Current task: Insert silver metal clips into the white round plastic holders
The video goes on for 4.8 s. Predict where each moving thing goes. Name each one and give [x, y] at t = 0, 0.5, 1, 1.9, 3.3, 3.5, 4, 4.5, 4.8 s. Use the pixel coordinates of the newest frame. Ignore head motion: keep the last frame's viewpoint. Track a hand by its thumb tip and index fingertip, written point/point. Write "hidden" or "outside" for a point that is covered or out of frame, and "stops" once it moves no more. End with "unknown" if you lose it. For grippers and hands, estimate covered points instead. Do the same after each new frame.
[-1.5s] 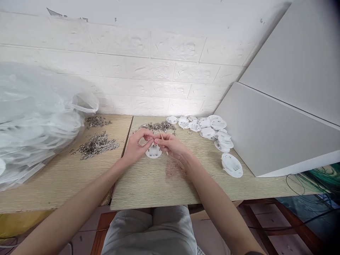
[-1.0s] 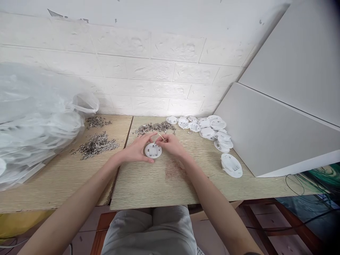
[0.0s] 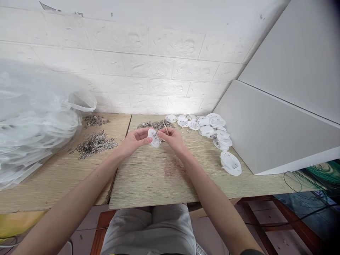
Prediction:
white round plastic holder: [154, 138] [155, 139] [154, 140] [153, 139] [146, 135] [146, 136] [146, 136] stops
thin pale stick tool: [167, 130] [167, 130] [166, 132] [165, 135] [168, 138] [165, 138] [157, 135] [157, 134] [159, 133]
left hand: [153, 139]/[155, 129] [155, 139]/[157, 129] [156, 140]/[158, 131] [155, 138]/[159, 131] [145, 128]/[150, 134] [145, 127]/[150, 133] [145, 128]/[152, 134] [147, 129]/[152, 135] [147, 129]/[153, 137]
right hand: [156, 132]/[158, 134] [156, 132]/[158, 134] [156, 134]/[158, 138] [157, 133]/[166, 141] [166, 141]/[168, 143] [166, 139]/[169, 143] [157, 136]/[155, 135] [157, 135]/[154, 136] [159, 133]/[156, 135]

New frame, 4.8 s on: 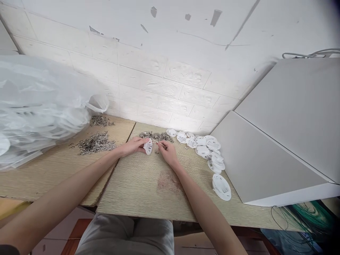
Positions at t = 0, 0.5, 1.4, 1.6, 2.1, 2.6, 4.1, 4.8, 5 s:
thin pale stick tool: [159, 144] [157, 148] [157, 150] [157, 150] [156, 151] stops
left hand: [150, 138]/[153, 147] [150, 139]/[152, 145] [151, 139]/[153, 146] [151, 139]/[153, 146] [152, 142]/[153, 149] stops
right hand: [159, 144]/[155, 145] [158, 148]/[153, 148] [158, 150]/[153, 149] [158, 150]/[153, 149] [158, 150]/[152, 151] stops

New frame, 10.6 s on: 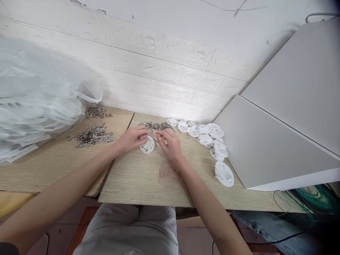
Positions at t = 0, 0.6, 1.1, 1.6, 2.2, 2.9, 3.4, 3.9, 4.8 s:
white round plastic holder: [147, 145] [133, 157] [132, 158] [134, 161] [149, 139] [151, 139] [153, 139] [152, 140] [205, 153]
thin pale stick tool: [161, 139] [158, 140] [155, 142] [156, 141] [156, 140] [157, 142] [163, 142] [163, 141] [215, 168]
left hand: [148, 138]/[150, 138] [135, 151]/[141, 153] [137, 149]/[139, 155] [134, 151]/[137, 156] [146, 133]/[147, 134] [146, 132]/[148, 132] [151, 131]/[151, 134] [149, 129]/[150, 135] [152, 134]/[151, 137]
right hand: [158, 135]/[155, 135] [159, 137]/[154, 136] [156, 140]/[151, 139] [156, 140]/[151, 140] [160, 137]/[156, 136] [148, 145]/[149, 136] [156, 137]/[155, 133] [156, 137]/[155, 130] [205, 158]/[204, 154]

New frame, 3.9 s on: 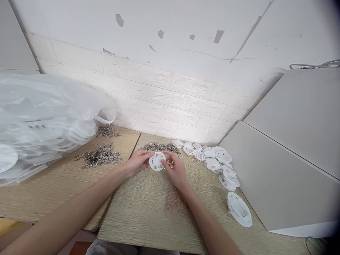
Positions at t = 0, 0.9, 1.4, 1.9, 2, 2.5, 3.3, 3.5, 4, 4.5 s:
white round plastic holder: [157, 161] [213, 180] [226, 188] [241, 198] stops
thin pale stick tool: [170, 165] [229, 201] [242, 205] [256, 210] [223, 176] [204, 165] [188, 157] [187, 158] stops
left hand: [157, 152]/[156, 158] [159, 157]/[158, 160] [158, 158]/[158, 161] [160, 160]/[159, 163] [160, 160]/[159, 163] [161, 161]/[159, 164] [161, 162]/[160, 165] [162, 162]/[160, 165] [162, 163]/[159, 165] [159, 155]/[160, 158]
right hand: [163, 160]/[162, 153] [216, 189]/[214, 183] unknown

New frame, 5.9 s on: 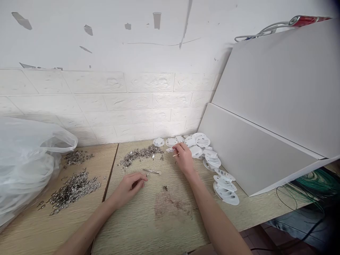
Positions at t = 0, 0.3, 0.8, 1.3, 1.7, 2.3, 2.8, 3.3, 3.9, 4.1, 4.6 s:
white round plastic holder: [172, 149] [171, 152] [141, 167] [141, 169] [142, 175] [140, 174] [140, 176] [137, 177] stops
thin pale stick tool: [175, 155] [174, 156] [150, 187] [162, 160] [161, 160] [155, 168] [152, 171] [154, 169] [152, 171] [152, 172] [151, 177]
left hand: [143, 180]/[147, 184] [145, 182]/[149, 184] [140, 170]/[143, 170] [142, 172]/[144, 167] [144, 174]/[147, 169] [145, 176]/[142, 167] [144, 174]/[146, 169] [143, 174]/[143, 170] [140, 176]/[144, 176] stops
right hand: [177, 149]/[172, 149] [176, 151]/[171, 151] [141, 177]/[138, 178] [162, 159]/[162, 159] [165, 159]/[159, 158] [152, 166]/[147, 165] [149, 169]/[145, 168] [146, 168]/[145, 166] [143, 174]/[142, 174] stops

